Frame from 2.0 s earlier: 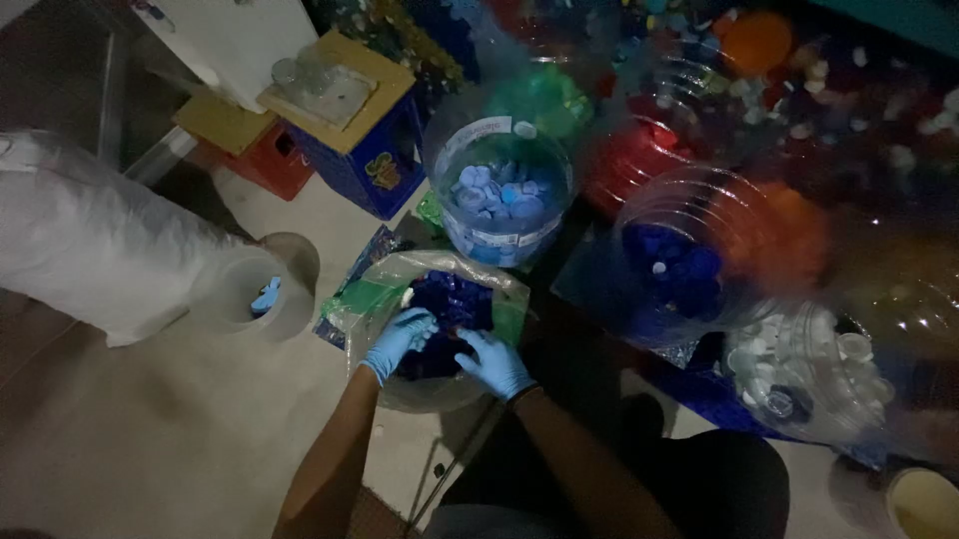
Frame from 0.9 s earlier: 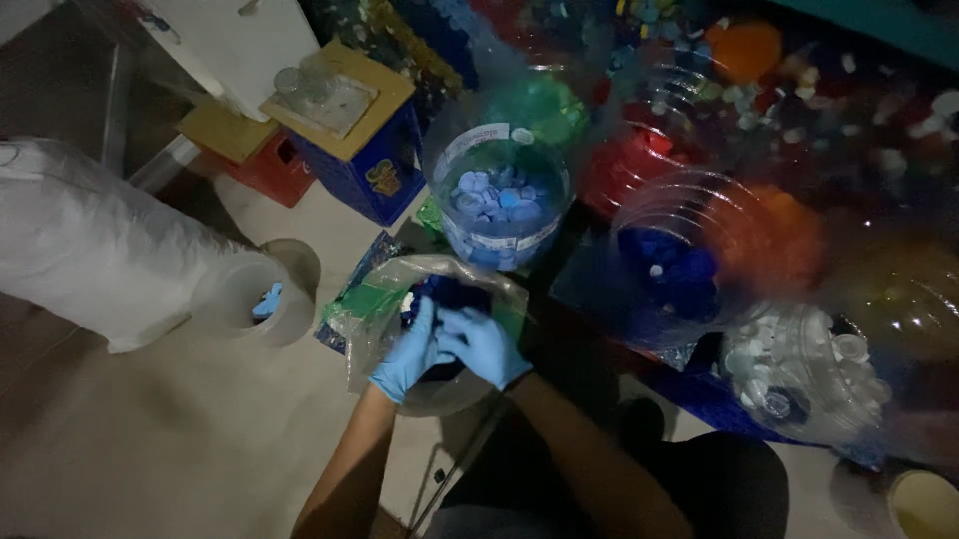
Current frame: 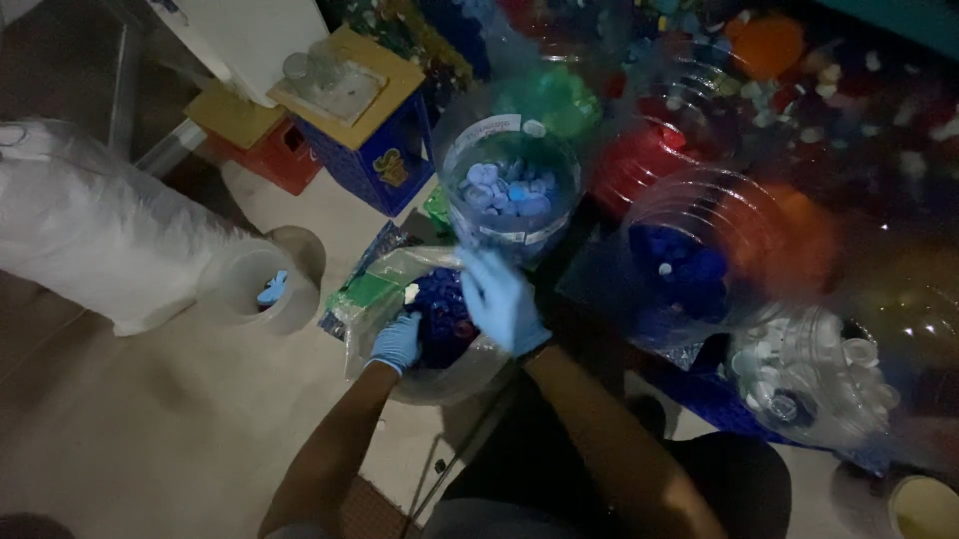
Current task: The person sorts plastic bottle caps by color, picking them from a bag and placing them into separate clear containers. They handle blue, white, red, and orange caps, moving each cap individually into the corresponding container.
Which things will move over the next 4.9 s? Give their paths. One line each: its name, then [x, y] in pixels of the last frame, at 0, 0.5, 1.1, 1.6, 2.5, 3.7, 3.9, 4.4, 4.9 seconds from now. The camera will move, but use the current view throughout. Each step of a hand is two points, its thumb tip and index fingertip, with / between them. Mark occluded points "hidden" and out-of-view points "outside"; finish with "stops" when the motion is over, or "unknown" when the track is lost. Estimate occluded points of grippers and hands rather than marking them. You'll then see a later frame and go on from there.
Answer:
large pale blue cap: hidden hidden [422, 319] [454, 311] hidden hidden hidden hidden hidden
left hand: [417, 341]/[419, 320] [407, 332]/[405, 323] [418, 320]/[415, 309] [431, 305]/[436, 294] [420, 323]/[416, 322] [438, 325]/[444, 313] [433, 319]/[434, 308] [446, 317]/[442, 308] [445, 312]/[438, 308]
right hand: [459, 275]/[452, 254] [471, 347]/[463, 331] [471, 342]/[466, 323] [442, 332]/[446, 290] [481, 248]/[476, 220] [477, 339]/[477, 317] [479, 339]/[477, 317] [446, 340]/[443, 302] [442, 321]/[440, 303]

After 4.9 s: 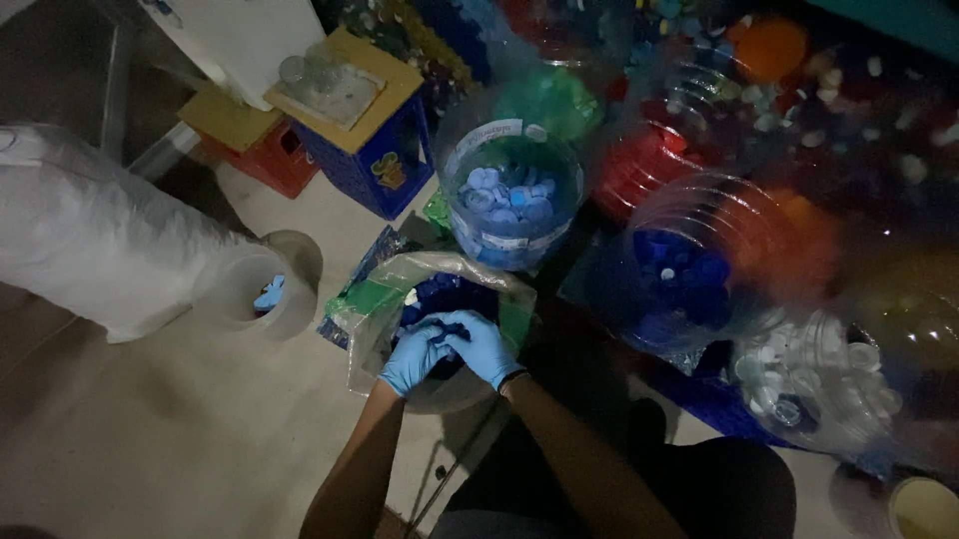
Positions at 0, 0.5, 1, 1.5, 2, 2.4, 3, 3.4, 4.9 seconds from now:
handful of dark blue caps: [448, 334] [463, 320] [435, 315] [566, 278] [658, 274] [707, 282] [721, 269] hidden hidden
left hand: [446, 322]/[439, 318] [437, 317]/[445, 301] [430, 305]/[435, 290] [569, 271]/[571, 257] [664, 252]/[668, 257] [711, 268]/[716, 268] [735, 275]/[712, 236] [614, 273]/[622, 261] [409, 322]/[401, 328]
right hand: [445, 333]/[442, 315] [457, 322]/[461, 298] [665, 260]/[671, 247] [600, 319]/[622, 274] [739, 286]/[777, 249] [709, 295]/[727, 269] [727, 289]/[748, 261] [733, 275]/[757, 249] [478, 354]/[476, 336]

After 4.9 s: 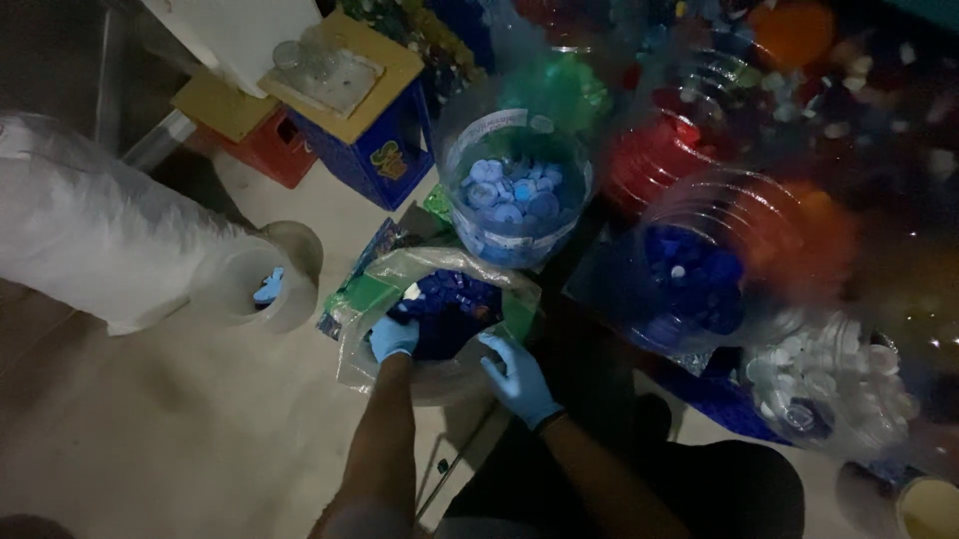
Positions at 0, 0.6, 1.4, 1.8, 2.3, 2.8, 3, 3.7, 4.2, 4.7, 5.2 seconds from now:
light blue bottle cap: hidden hidden hidden [435, 322] hidden hidden hidden [427, 319] [441, 317] [459, 315] hidden
left hand: [410, 318]/[402, 323] [428, 309]/[429, 308] [452, 321]/[441, 307] [428, 316]/[414, 294] [431, 320]/[423, 314] [448, 342]/[444, 322] [450, 334]/[446, 320] [425, 305]/[434, 304] [472, 299]/[473, 312] [435, 289]/[464, 288] [441, 317]/[436, 309]
right hand: [480, 356]/[479, 336] [483, 354]/[482, 334] [485, 353]/[485, 335] [484, 354]/[484, 335] [482, 355]/[485, 336] [484, 354]/[485, 336] [483, 355]/[487, 336] [480, 355]/[483, 331] [460, 332]/[459, 307] [474, 311]/[470, 283] [522, 185]/[529, 177]

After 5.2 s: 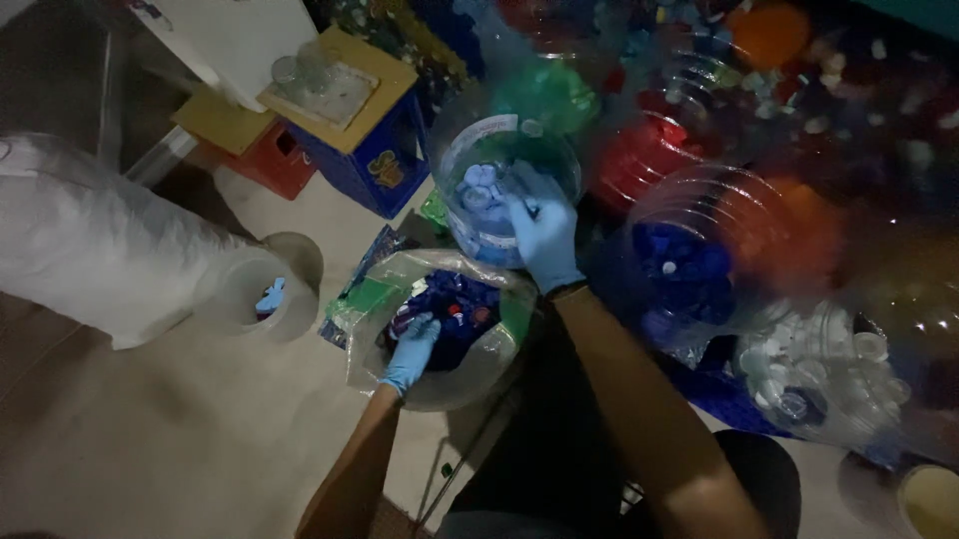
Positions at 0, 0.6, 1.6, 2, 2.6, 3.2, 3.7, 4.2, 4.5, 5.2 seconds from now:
left hand: [438, 320]/[432, 312] [394, 336]/[391, 331] [411, 310]/[409, 308] [409, 306]/[409, 310] [413, 316]/[411, 306] [438, 307]/[422, 291] [434, 306]/[432, 303] [440, 317]/[432, 302] [439, 325]/[440, 304] [435, 312]/[432, 302]
right hand: [507, 185]/[514, 177] [497, 255]/[494, 235] [477, 350]/[471, 328] [478, 355]/[473, 330] [484, 343]/[486, 320] [474, 349]/[477, 326] [478, 346]/[478, 324] [478, 345]/[482, 320] [479, 346]/[476, 321] [453, 336]/[454, 304]

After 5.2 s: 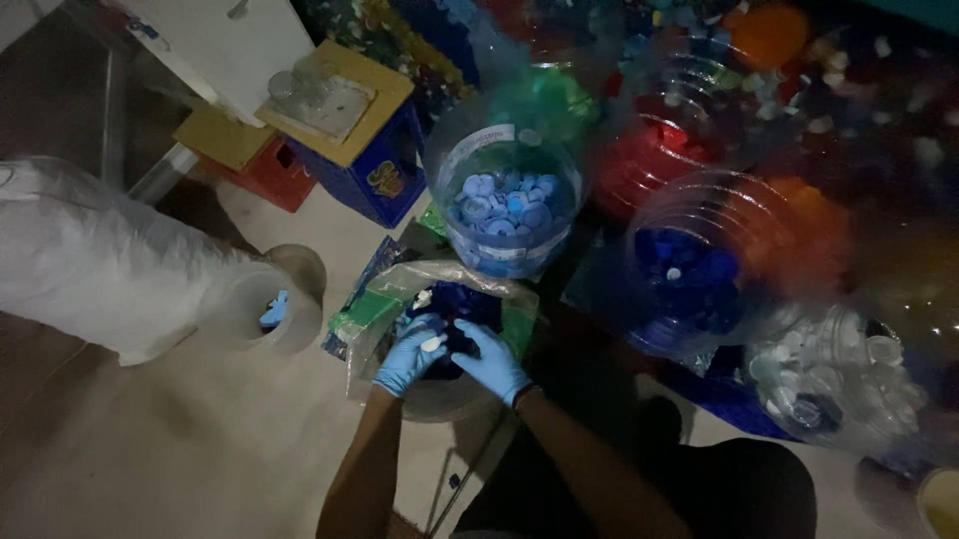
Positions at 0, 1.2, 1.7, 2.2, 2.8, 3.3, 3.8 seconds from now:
white bottle cap: [433, 343] [454, 337] [475, 329] [483, 325] [472, 323] [457, 340] [453, 312]
bright blue bottle cap: hidden [460, 321] [481, 314] [480, 311] [468, 317] [460, 321] [480, 223]
left hand: [437, 328]/[433, 317] [445, 317]/[456, 309] [464, 309]/[478, 298] [467, 303]/[481, 291] [445, 301]/[462, 288] [443, 309]/[450, 309] [437, 294]/[451, 286]
right hand: [455, 352]/[455, 320] [558, 305]/[547, 285] [680, 277]/[684, 251] [477, 337]/[483, 319] [471, 331]/[470, 302] [452, 319]/[451, 309] [484, 224]/[491, 217]

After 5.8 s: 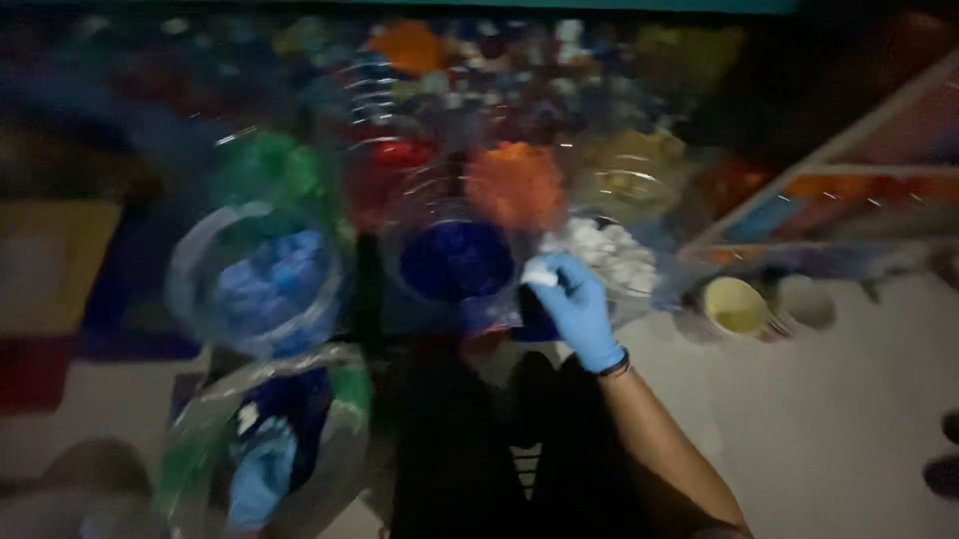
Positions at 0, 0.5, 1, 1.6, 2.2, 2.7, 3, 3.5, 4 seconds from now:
white bottle cap: [539, 275] [661, 231] hidden hidden hidden hidden hidden hidden hidden
small translucent white cap: hidden hidden hidden hidden hidden [306, 404] [391, 348] [626, 231] hidden
right hand: [535, 281]/[530, 274] [655, 230]/[659, 230] [649, 228]/[662, 211] [449, 331]/[442, 310] [280, 442]/[287, 435] [307, 398]/[303, 389] [395, 339]/[395, 342] [625, 229]/[625, 230] [608, 233]/[607, 226]

